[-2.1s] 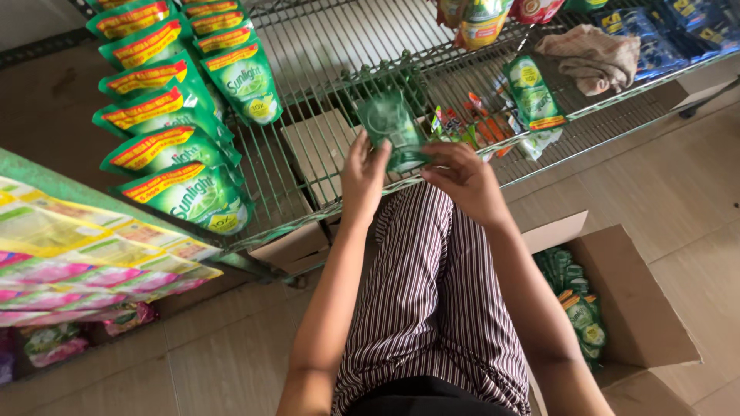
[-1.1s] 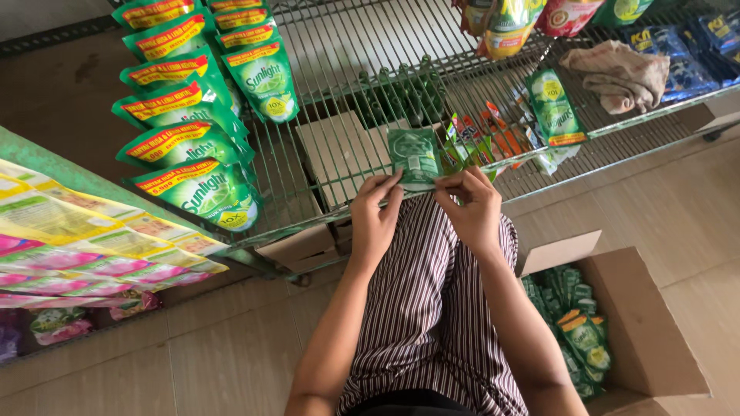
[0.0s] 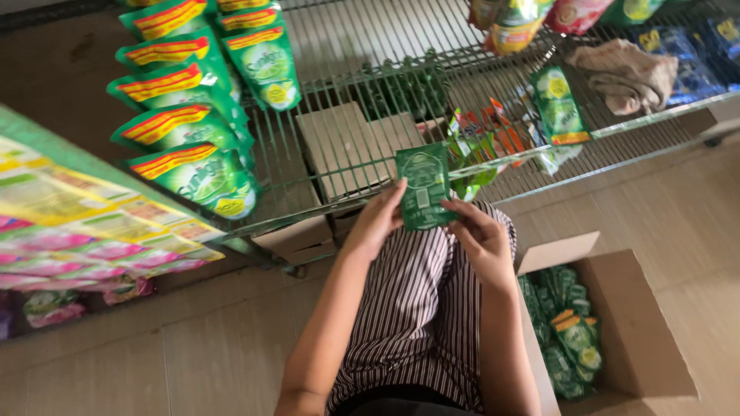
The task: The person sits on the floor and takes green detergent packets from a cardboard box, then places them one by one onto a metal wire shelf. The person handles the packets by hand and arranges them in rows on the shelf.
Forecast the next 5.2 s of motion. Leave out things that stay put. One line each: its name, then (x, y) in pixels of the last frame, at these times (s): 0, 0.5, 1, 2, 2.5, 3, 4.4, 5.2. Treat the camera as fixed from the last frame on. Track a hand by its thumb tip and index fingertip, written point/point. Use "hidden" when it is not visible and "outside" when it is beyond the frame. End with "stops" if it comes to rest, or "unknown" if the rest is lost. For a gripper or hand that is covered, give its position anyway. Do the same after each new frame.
small green Sunlight pouch: (424, 186) (408, 140) (440, 129) (359, 134) (276, 93) (264, 101) stops
small green Sunlight pouch: (558, 105) (558, 105) (558, 105) (558, 105) (558, 105) (558, 105) (561, 104) (545, 162)
left hand: (400, 182)/(414, 184) (393, 155)/(404, 145) (394, 153)/(398, 123) (320, 141)/(302, 118) (286, 151)/(240, 122) (301, 155)/(266, 128) (472, 179)/(456, 134) (464, 172)/(447, 128)
right hand: (455, 225)/(452, 203) (453, 192)/(457, 160) (454, 151)/(457, 124) (389, 131)/(387, 141) (313, 90)/(307, 90) (302, 118)/(301, 110) (578, 137)/(588, 138) (556, 127)/(558, 119)

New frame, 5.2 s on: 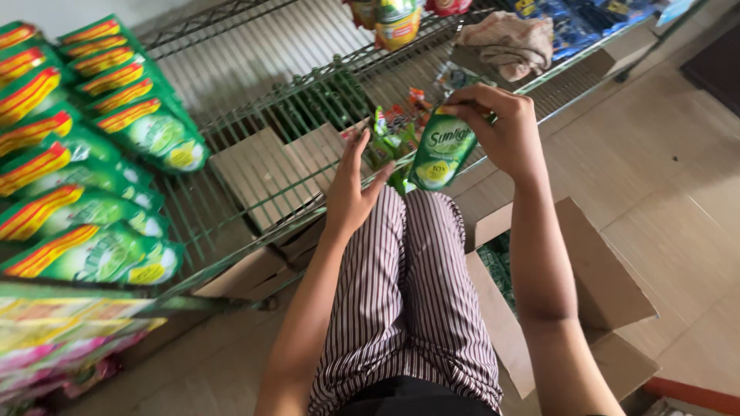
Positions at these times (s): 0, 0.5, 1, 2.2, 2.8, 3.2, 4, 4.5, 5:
small green Sunlight pouch: (443, 148) (345, 153) (322, 142) (299, 109) (304, 123) (226, 146) (153, 163) (156, 156) (141, 134)
left hand: (391, 168)/(363, 130) (333, 150)/(336, 144) (313, 165)/(313, 149) (289, 160)/(287, 156) (267, 175)/(267, 169) (217, 198)/(177, 180) (212, 207)/(156, 187) (219, 204)/(162, 185) (213, 201)/(175, 166)
right hand: (457, 108)/(456, 100) (354, 117)/(351, 109) (341, 149)/(345, 110) (334, 141)/(330, 139) (325, 149)/(322, 144) (261, 154)/(257, 155) (199, 168)/(199, 164) (200, 168)/(201, 160) (235, 160)/(236, 131)

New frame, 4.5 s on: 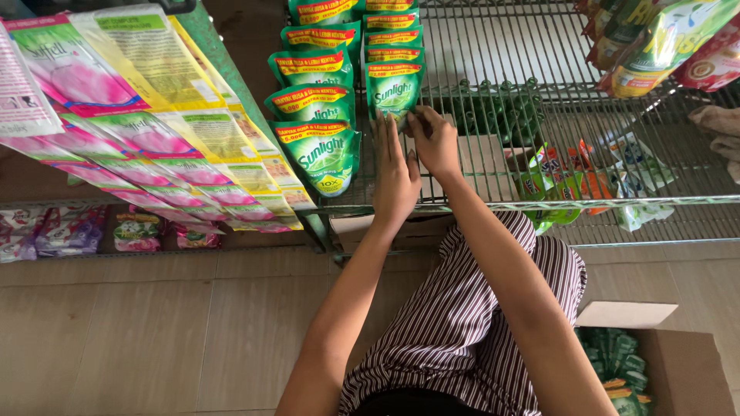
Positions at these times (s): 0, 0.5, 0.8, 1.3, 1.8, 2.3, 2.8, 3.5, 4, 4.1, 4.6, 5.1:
small green Sunlight pouch: hidden hidden hidden hidden hidden hidden hidden (675, 411) outside outside (651, 118) (599, 148)
small green Sunlight pouch: hidden hidden hidden hidden hidden hidden hidden (679, 409) outside outside (639, 124) (595, 151)
small green Sunlight pouch: hidden hidden hidden hidden hidden hidden hidden (670, 412) outside outside (634, 129) (584, 157)
left hand: (413, 154)/(387, 117) (417, 149)/(415, 105) (560, 171)/(587, 138) (694, 331)/outside (676, 322)/(720, 305) (671, 328)/(704, 311) (668, 330)/(695, 313) (664, 327)/(682, 312) (709, 317)/(722, 273) (716, 294)/(730, 250) (614, 141)/(610, 95) (555, 159)/(551, 123)
right hand: (410, 117)/(411, 111) (449, 122)/(466, 97) (591, 170)/(609, 155) (661, 364)/(691, 371) (658, 397)/(702, 393) (646, 392)/(694, 385) (645, 394)/(687, 378) (676, 407)/(672, 390) outside outside (699, 126)/(688, 124) (618, 179)/(617, 179)

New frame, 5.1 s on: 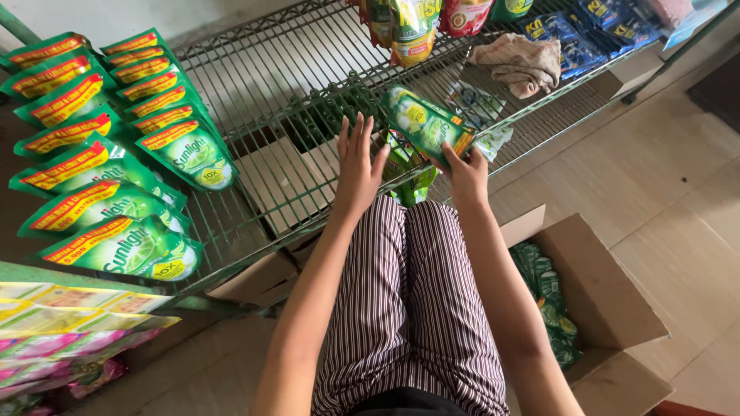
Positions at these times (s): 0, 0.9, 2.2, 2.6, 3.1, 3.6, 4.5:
small green Sunlight pouch: (424, 122) (396, 130) (397, 117) (372, 85) (333, 97) (251, 135) (183, 147)
small green Sunlight pouch: (425, 124) hidden (439, 101) stops
small green Sunlight pouch: (421, 131) hidden (434, 124) stops
left hand: (388, 148)/(370, 118) (377, 146)/(375, 132) (371, 148)/(375, 131) (369, 144)/(360, 121) (319, 155)/(310, 137) (220, 189)/(211, 166) (225, 198)/(191, 155)
right hand: (448, 144)/(448, 143) (404, 101)/(407, 91) (415, 150)/(416, 145) (407, 126)/(407, 124) (367, 140)/(370, 141) (276, 159)/(274, 163) (228, 157)/(222, 148)

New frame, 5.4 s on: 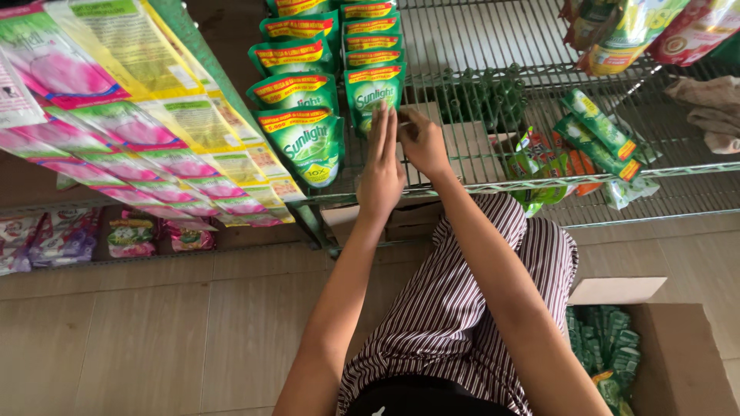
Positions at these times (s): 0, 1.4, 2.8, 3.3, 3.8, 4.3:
small green Sunlight pouch: (598, 124) (617, 107) (472, 135) (477, 139) (490, 152) (473, 120)
left hand: (390, 151)/(391, 109) (515, 143)/(511, 118) (469, 163)/(469, 145) (468, 165)/(461, 150) (467, 145)/(472, 149) (449, 124)/(448, 131)
right hand: (399, 128)/(396, 110) (677, 100)/(676, 80) (496, 162)/(501, 146) (509, 167)/(512, 155) (523, 191)/(526, 181) (503, 157)/(508, 133)

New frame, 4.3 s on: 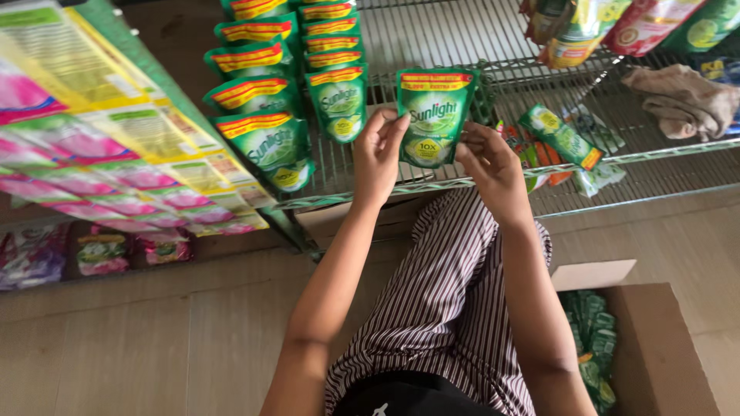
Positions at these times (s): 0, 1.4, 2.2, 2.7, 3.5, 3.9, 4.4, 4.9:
small green Sunlight pouch: (432, 117) (346, 116) stops
small green Sunlight pouch: (561, 136) (561, 136) (561, 136) (563, 131) (538, 132) (489, 142) (468, 138) (468, 139)
left hand: (406, 120)/(407, 126) (362, 179)/(350, 148) (392, 170)/(383, 137) (489, 151)/(485, 116) (482, 150)/(486, 128) (457, 154)/(458, 153) (447, 166)/(447, 160) (445, 169)/(448, 162)
right hand: (461, 152)/(466, 129) (372, 124)/(369, 122) (391, 143)/(391, 127) (571, 142)/(583, 129) (569, 137)/(567, 126) (528, 144)/(520, 130) (468, 187)/(481, 158) (487, 170)/(486, 157)

